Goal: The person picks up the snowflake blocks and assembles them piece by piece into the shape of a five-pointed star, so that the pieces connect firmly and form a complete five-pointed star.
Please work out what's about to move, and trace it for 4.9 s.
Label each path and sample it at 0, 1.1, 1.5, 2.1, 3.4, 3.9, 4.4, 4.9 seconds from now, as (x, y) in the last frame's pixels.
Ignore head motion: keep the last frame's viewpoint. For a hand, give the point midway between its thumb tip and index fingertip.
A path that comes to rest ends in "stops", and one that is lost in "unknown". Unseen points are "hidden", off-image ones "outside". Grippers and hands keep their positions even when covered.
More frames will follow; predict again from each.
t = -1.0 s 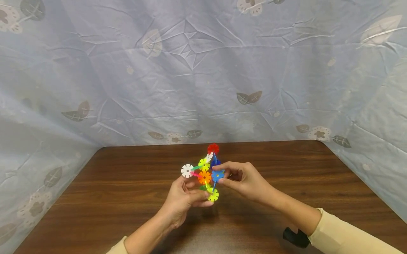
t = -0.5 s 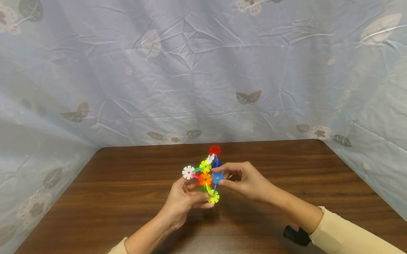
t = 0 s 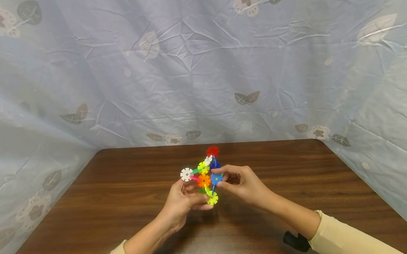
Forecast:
multicolored snowflake block star: (204, 176) (199, 154) (205, 156) (205, 155) (208, 156) (205, 158) stops
left hand: (207, 186) (200, 164) (203, 165) (202, 165) (204, 168) (205, 162) (204, 164) (200, 163)
right hand: (214, 179) (227, 164) (211, 173) (223, 162) (222, 164) (219, 167) stops

